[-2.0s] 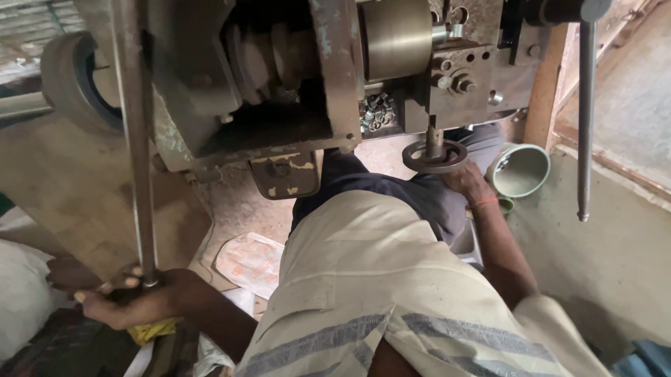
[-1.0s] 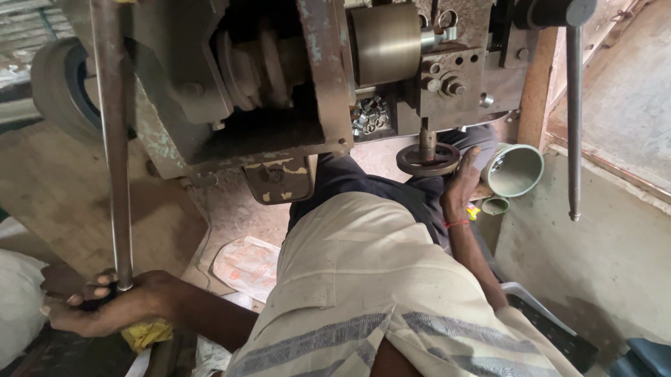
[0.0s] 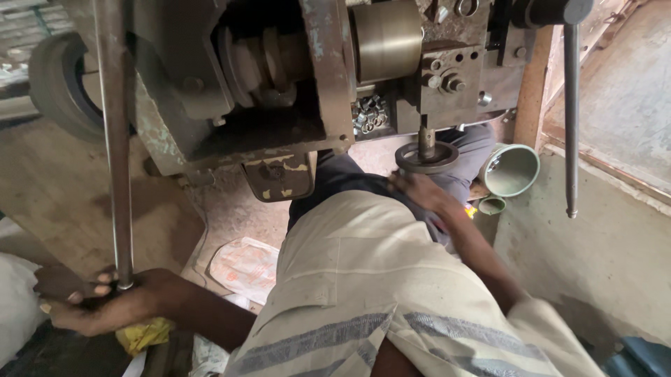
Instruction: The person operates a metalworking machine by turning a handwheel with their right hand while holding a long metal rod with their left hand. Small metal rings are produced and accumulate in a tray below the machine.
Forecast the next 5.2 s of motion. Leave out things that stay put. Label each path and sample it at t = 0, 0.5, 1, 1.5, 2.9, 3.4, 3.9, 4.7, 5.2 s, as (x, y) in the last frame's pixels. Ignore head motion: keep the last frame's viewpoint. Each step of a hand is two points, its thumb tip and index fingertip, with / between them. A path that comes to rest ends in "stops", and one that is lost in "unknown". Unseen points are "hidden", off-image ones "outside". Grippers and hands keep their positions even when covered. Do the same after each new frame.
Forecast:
left hand: (95, 279)/(58, 305) (88, 284)/(52, 308) (90, 281)/(49, 310) (97, 281)/(60, 311) (50, 322)/(69, 293) (50, 322)/(81, 298) (104, 279)/(60, 314) (69, 310)/(44, 301) (89, 288)/(49, 306)
right hand: (403, 186)/(397, 179) (422, 178)/(415, 179) (461, 157)/(436, 163) (475, 147)/(444, 160) (407, 162)/(405, 158) (472, 149)/(440, 159) (409, 171)/(409, 183) (408, 170)/(402, 164) (404, 172)/(400, 175)

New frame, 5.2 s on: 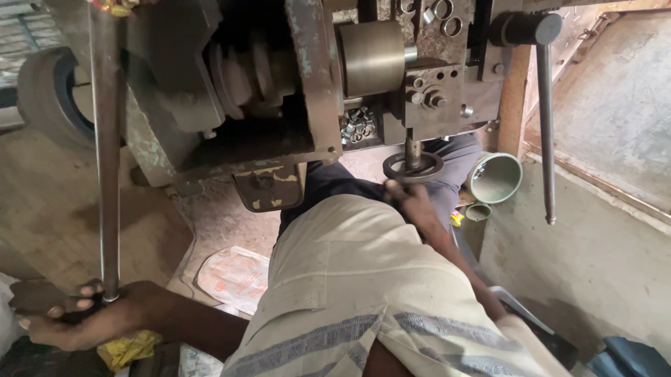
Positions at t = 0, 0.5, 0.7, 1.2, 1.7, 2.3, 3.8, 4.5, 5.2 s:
left hand: (75, 296)/(33, 315) (73, 298)/(32, 313) (84, 294)/(50, 315) (82, 298)/(33, 316) (87, 295)/(49, 327) (80, 295)/(27, 322) (99, 292)/(58, 316) (29, 330)/(65, 312) (31, 332)/(61, 312)
right hand: (394, 181)/(391, 183) (460, 159)/(432, 176) (463, 156)/(431, 167) (430, 170)/(428, 165) (414, 176)/(401, 168) (415, 178)/(404, 186) (418, 176)/(414, 163) (393, 183)/(388, 191) (463, 157)/(436, 170)

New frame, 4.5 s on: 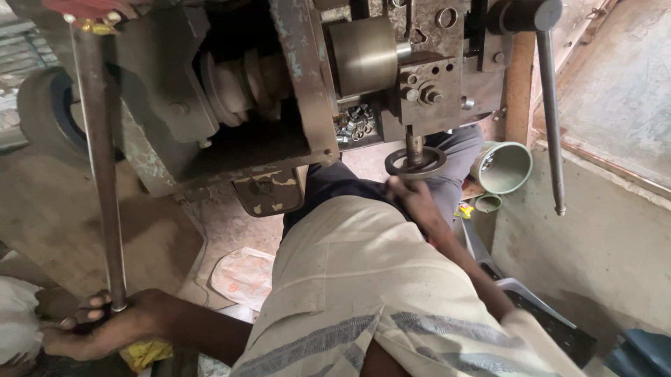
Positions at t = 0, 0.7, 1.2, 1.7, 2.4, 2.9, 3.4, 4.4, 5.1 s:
left hand: (44, 340)/(78, 322) (46, 342)/(74, 322) (46, 345)/(74, 325) (58, 349)/(52, 323) (58, 337)/(73, 315) (88, 319)/(55, 328) (100, 309)/(63, 320) (89, 312)/(53, 334) (92, 306)/(50, 336)
right hand: (394, 181)/(389, 189) (464, 150)/(437, 165) (431, 180)/(428, 169) (407, 176)/(399, 166) (454, 157)/(432, 168) (465, 153)/(435, 166) (435, 171)/(431, 167) (394, 179)/(390, 176) (466, 153)/(438, 165)

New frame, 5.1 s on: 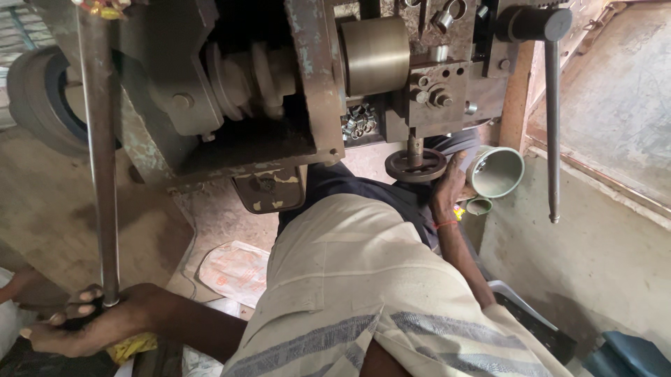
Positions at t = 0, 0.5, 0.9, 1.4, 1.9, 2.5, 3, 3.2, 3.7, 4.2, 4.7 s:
long metal lever rod: (103, 159) (103, 156) (117, 160) (100, 154) (102, 157) (100, 153) (99, 153) (113, 156) (104, 158) stops
left hand: (79, 299)/(33, 330) (84, 301)/(37, 331) (70, 334)/(74, 310) (66, 316)/(39, 305) (80, 300)/(39, 308) (77, 298)/(27, 329) (80, 318)/(31, 320) (90, 354)/(42, 344) (68, 315)/(31, 310) (67, 341)/(12, 352) (77, 340)/(17, 355)
right hand: (464, 153)/(434, 164) (430, 166)/(428, 159) (419, 173)/(409, 163) (416, 164)/(413, 160) (452, 152)/(437, 158) (393, 175)/(399, 175) (386, 174)/(388, 173) (406, 169)/(402, 163) (399, 168)/(399, 160) (459, 154)/(431, 162) (441, 166)/(418, 182)

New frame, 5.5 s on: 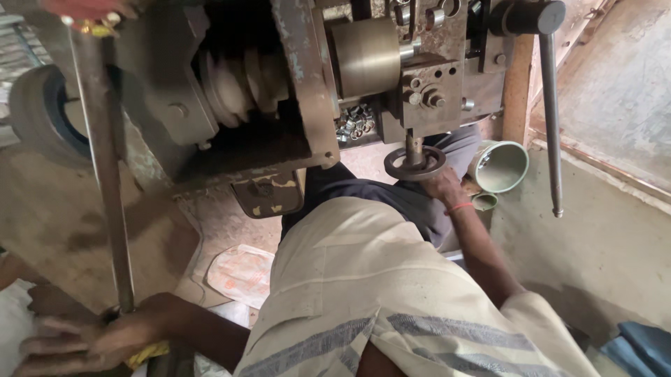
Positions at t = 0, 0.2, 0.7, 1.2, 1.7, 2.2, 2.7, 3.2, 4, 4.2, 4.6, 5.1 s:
left hand: (94, 348)/(32, 362) (87, 354)/(28, 376) (93, 353)/(33, 371) (91, 364)/(32, 371) (87, 363)/(27, 370) outside/(50, 356) (92, 364)/(30, 361) (92, 366)/(62, 314) (97, 359)/(33, 351) (74, 357)/(72, 311) (87, 360)/(37, 346) (79, 336)/(34, 343)
right hand: (417, 171)/(412, 163) (397, 190)/(390, 187) (425, 172)/(413, 180) (466, 154)/(438, 174) (393, 176)/(400, 177) (416, 177)/(407, 167) (427, 172)/(424, 169) (463, 157)/(434, 166) (406, 174)/(405, 167) (425, 197)/(421, 196) (415, 174)/(406, 165) (393, 180)/(391, 179)

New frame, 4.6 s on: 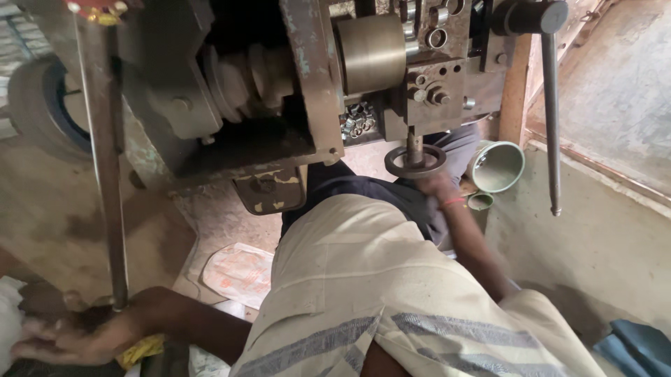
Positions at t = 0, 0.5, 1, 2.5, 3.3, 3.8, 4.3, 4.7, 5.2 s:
left hand: (75, 353)/(21, 338) (67, 328)/(19, 335) (76, 303)/(46, 331) (76, 338)/(30, 333) (88, 321)/(46, 345) (73, 321)/(27, 339) (96, 295)/(46, 329) (72, 347)/(23, 332) (83, 327)/(35, 345)
right hand: (411, 170)/(403, 160) (391, 175)/(389, 174) (465, 152)/(434, 158) (416, 178)/(407, 171) (465, 150)/(437, 162) (393, 172)/(395, 166) (403, 174)/(397, 164) (409, 187)/(402, 182) (445, 160)/(425, 168)

